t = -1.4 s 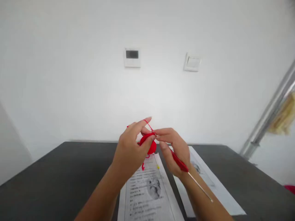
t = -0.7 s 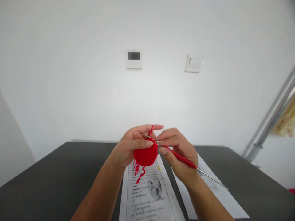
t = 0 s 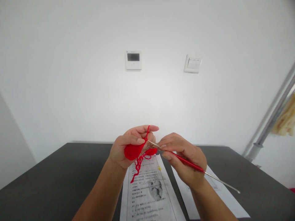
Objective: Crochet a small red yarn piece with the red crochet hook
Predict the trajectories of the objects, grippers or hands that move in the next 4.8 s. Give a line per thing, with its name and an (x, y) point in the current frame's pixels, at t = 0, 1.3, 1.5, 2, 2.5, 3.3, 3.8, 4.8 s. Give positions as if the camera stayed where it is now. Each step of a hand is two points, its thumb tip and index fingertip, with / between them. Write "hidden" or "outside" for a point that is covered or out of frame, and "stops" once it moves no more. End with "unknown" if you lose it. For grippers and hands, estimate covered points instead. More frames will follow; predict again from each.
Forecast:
small red crocheted piece: (134, 150) (147, 151) (147, 150) (149, 150) (151, 150) (152, 152) (148, 155) (151, 151)
red-handled crochet hook: (189, 163) (188, 147) (184, 143) (187, 154) (187, 153) (187, 147) (189, 145) (186, 162)
left hand: (146, 140)/(158, 131) (158, 143)/(158, 131) (158, 141)/(156, 131) (158, 140)/(155, 129) (157, 139)/(158, 130) (155, 142)/(155, 129) (151, 143)/(156, 136) (151, 140)/(158, 133)
right hand: (160, 154)/(159, 155) (166, 141)/(167, 142) (162, 137)/(165, 140) (163, 144)/(162, 145) (162, 146)/(163, 144) (166, 143)/(167, 141) (171, 147)/(169, 146) (160, 151)/(158, 154)

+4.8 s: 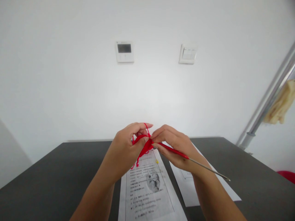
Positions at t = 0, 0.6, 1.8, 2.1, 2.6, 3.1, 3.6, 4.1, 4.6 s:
small red crocheted piece: (144, 145) (145, 143) (144, 146) (144, 142) (144, 145) (143, 139) (146, 141) (135, 147) (126, 145)
red-handled crochet hook: (180, 154) (174, 160) (182, 148) (183, 144) (179, 145) (169, 157) (161, 155) (170, 150) (183, 145)
left hand: (145, 134)/(152, 127) (152, 133)/(151, 123) (150, 137)/(150, 131) (146, 128)/(145, 134) (155, 138)/(151, 115) (149, 132)/(148, 111) (154, 132)/(150, 113) (144, 139)/(151, 122) (138, 134)/(148, 120)
right hand: (154, 144)/(152, 148) (153, 142)/(148, 141) (155, 140)/(152, 142) (157, 137)/(154, 138) (155, 138)/(151, 141) (153, 139)/(149, 139) (151, 137)/(145, 134) (149, 140)/(142, 140) (159, 138)/(153, 138)

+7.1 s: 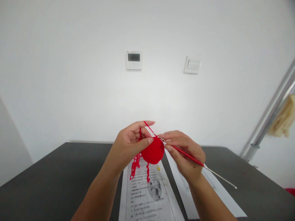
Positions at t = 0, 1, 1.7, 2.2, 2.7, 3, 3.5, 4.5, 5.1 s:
small red crocheted piece: (153, 151) (154, 151) (155, 151) (156, 151) (156, 151) (154, 151) (153, 154) (144, 140) (145, 139)
red-handled crochet hook: hidden hidden hidden hidden hidden hidden hidden (151, 163) (150, 174)
left hand: (155, 138)/(155, 124) (155, 137)/(155, 125) (156, 137)/(154, 124) (156, 138)/(154, 124) (156, 139)/(154, 123) (155, 136)/(154, 122) (161, 143)/(158, 138) (146, 129)/(144, 132) (148, 129)/(144, 131)
right hand: (163, 148)/(165, 145) (164, 147)/(164, 145) (164, 147)/(164, 145) (164, 146)/(164, 144) (164, 146)/(164, 144) (164, 147)/(164, 146) (165, 144)/(162, 144) (145, 166)/(145, 161) unknown

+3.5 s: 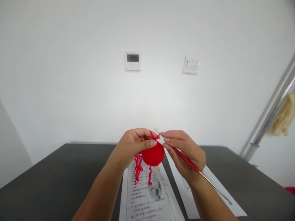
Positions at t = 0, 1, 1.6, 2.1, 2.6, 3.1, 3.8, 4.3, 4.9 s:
small red crocheted piece: (153, 154) (144, 140) (145, 139) (148, 140) (151, 142) (153, 142) (162, 146) (163, 142) (160, 138)
red-handled crochet hook: hidden (151, 163) (151, 176) stops
yellow stitch marker: (159, 169) (159, 169) (159, 169) (157, 153) (167, 129) (167, 134) (172, 134) (173, 130) (170, 137)
left hand: (161, 144)/(158, 139) (145, 129)/(144, 132) (147, 129)/(143, 131) (150, 130)/(147, 127) (152, 134)/(141, 133) (155, 136)/(153, 130) (163, 137)/(159, 139) (162, 136)/(158, 136) (158, 134)/(157, 135)
right hand: (164, 145)/(161, 144) (145, 166)/(145, 161) unknown

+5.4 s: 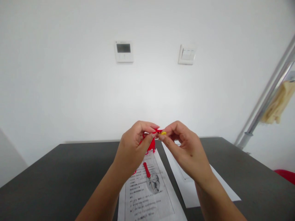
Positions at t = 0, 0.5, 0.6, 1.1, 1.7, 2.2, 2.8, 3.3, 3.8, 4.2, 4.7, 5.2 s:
small red crocheted piece: (154, 134) (153, 135) (153, 135) (160, 133) (161, 133) (161, 133) (162, 133) (154, 136) (150, 140) (151, 138) (154, 130) (160, 132)
yellow stitch marker: (163, 133) (167, 133) (168, 133) (172, 134) (173, 135) (170, 135) (179, 136) (170, 131) hidden hidden hidden hidden
left hand: (154, 133)/(154, 134) (154, 134)/(158, 137) (153, 134)/(158, 138) (157, 139)/(164, 146) (155, 140)/(162, 145) (156, 141)/(162, 145) (160, 145)/(167, 149) (153, 138)/(158, 141) (156, 136)/(161, 139) (158, 135)/(160, 134) (160, 138)/(164, 143) (161, 138)/(169, 143)
right hand: (160, 134)/(162, 139) (161, 135)/(164, 139) (161, 134)/(164, 138) (162, 137)/(167, 140) (160, 139)/(167, 139) (159, 140)/(166, 140) (163, 142)/(169, 141) (160, 135)/(161, 134) (161, 129)/(162, 132) (159, 128)/(162, 135) (160, 129)/(165, 136) (162, 128)/(164, 136)

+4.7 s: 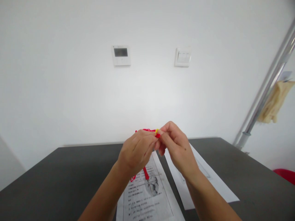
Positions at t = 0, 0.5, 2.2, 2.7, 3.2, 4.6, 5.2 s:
small red crocheted piece: (150, 132) (156, 134) (139, 128) (147, 136) (148, 143) (165, 128) (156, 141)
red-handled crochet hook: (146, 173) (146, 173) (149, 170) (169, 131) (163, 135) (172, 131) (161, 136)
yellow stitch marker: (157, 131) (158, 129) (132, 118) (143, 125) (149, 130) (162, 118) hidden
left hand: (156, 139)/(160, 144) (157, 139)/(165, 145) (135, 122)/(128, 119) (143, 128)/(138, 123) (147, 133)/(145, 125) (141, 133)/(141, 140) (140, 125)/(136, 137)
right hand: (156, 130)/(161, 138) (159, 129)/(161, 137) (139, 164)/(139, 158) (158, 121)/(153, 127) (147, 135)/(151, 135) (161, 119)/(164, 124) (149, 130)/(153, 135)

